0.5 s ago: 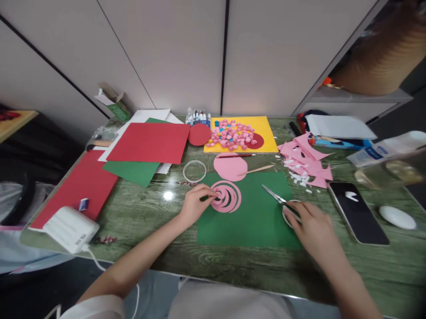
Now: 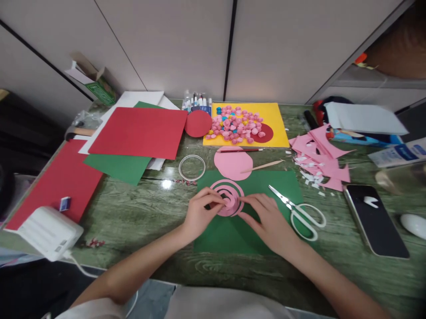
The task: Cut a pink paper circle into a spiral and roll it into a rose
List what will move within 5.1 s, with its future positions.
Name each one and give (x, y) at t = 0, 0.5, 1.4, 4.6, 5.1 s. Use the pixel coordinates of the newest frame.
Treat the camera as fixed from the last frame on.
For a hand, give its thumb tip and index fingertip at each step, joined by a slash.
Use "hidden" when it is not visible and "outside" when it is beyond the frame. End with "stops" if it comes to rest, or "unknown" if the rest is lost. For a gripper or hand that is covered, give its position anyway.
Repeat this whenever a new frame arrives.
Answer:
pink paper spiral: (227, 198) (225, 197) (229, 200) (240, 215) (240, 215)
left hand: (223, 204)/(226, 203) (218, 206)/(226, 205) (204, 190)/(210, 188) unknown
right hand: (241, 214)/(239, 203) (239, 201)/(229, 194) (226, 235)/(218, 206) (213, 179)/(202, 174) (207, 177)/(205, 179)

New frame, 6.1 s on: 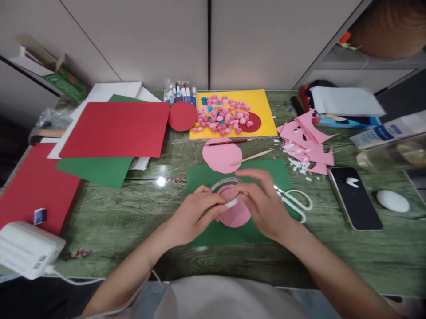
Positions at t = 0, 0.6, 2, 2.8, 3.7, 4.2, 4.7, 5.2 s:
roll of double-sided tape: (226, 192) (217, 184) (235, 215) (178, 163) stops
small piece of white tape: hidden hidden hidden (238, 208) (238, 215) (238, 221) (245, 206) (240, 204)
left hand: (226, 207)/(224, 218) (223, 202)/(222, 203) (235, 224)/(233, 223) (239, 218)/(242, 217) (237, 216)/(234, 220) (233, 226)/(239, 224) (223, 222)/(233, 209) (222, 224)/(230, 210)
right hand: (243, 192)/(233, 192) (243, 198)/(234, 194) (250, 187)/(251, 190) (250, 218)/(238, 207) (252, 222)/(241, 214) (246, 222)/(243, 220) (254, 217)/(246, 208) (243, 206)/(242, 210)

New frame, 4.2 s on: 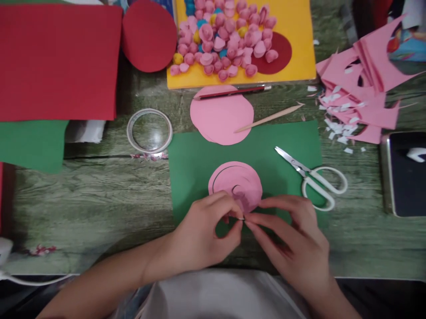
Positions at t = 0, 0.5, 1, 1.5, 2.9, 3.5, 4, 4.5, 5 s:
pink paper spiral: (236, 187) (235, 185) (233, 185) (233, 184) (230, 181) stops
small piece of white tape: (244, 218) (254, 193) (245, 188) (260, 181) (239, 189) (238, 189) stops
left hand: (235, 223)/(245, 223) (220, 215)/(236, 198) (219, 213)/(231, 195) (217, 210)/(230, 193) (220, 206)/(231, 192) (221, 207)/(230, 193) (220, 208)/(230, 193) (221, 209)/(230, 193) (222, 212)/(232, 192)
right hand: (255, 219)/(251, 217) (267, 210)/(256, 196) (250, 191)/(247, 195) (270, 192)/(261, 183) (243, 191)/(242, 197) (243, 191)/(241, 196) stops

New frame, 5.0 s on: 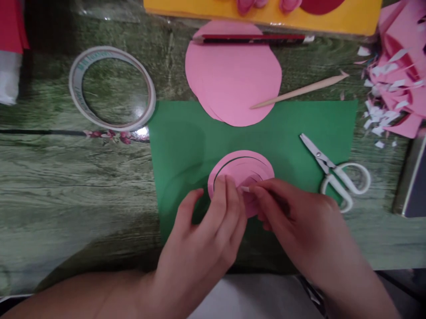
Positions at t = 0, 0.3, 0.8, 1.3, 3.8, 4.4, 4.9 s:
pink paper spiral: (241, 182) (242, 183) (243, 180) (245, 183) (248, 228) stops
small piece of white tape: (244, 189) (246, 188) (246, 187) hidden (250, 219) stops
left hand: (228, 222)/(241, 193) (226, 222)/(241, 194) (235, 221)/(244, 192) (234, 214)/(244, 194) outside outside outside
right hand: (255, 190)/(247, 196) (295, 202)/(279, 197) (266, 215)/(246, 193) (268, 210)/(249, 193) outside outside outside

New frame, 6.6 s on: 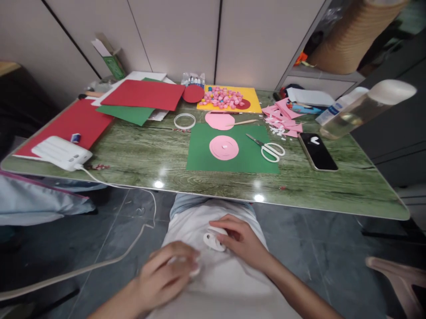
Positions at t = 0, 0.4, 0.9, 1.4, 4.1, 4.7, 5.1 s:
white oval earbud case: (216, 239) (216, 238) (214, 234) (198, 216) hidden (97, 120) (97, 120)
left hand: (188, 277)/(197, 269) (203, 242)/(215, 239) (208, 245)/(211, 235) (196, 225)/(194, 217) unknown
right hand: (216, 235)/(209, 225) (215, 237)/(207, 225) (223, 226)/(214, 212) (305, 132)/(314, 142) (252, 147)/(247, 137) (233, 136)/(234, 136) (230, 138)/(231, 139)

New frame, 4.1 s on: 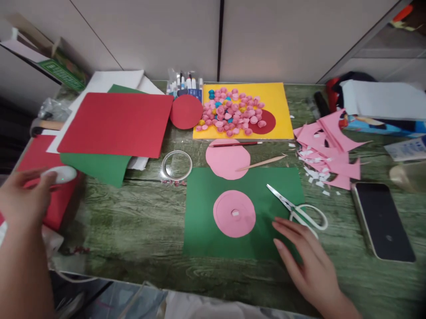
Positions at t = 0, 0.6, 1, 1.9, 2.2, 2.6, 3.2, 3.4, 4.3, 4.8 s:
pink paper spiral: (234, 214) (234, 214) (234, 214) (239, 216) (242, 220) (240, 214) (242, 212) stops
right hand: (279, 243)/(273, 226) (249, 201)/(249, 198) (243, 198)/(245, 199) (245, 194)/(243, 191) (252, 197)/(248, 204) (253, 197)/(250, 195) (262, 199)/(253, 194) (257, 207)/(252, 198) (262, 196)/(255, 189) (258, 200)/(254, 198)

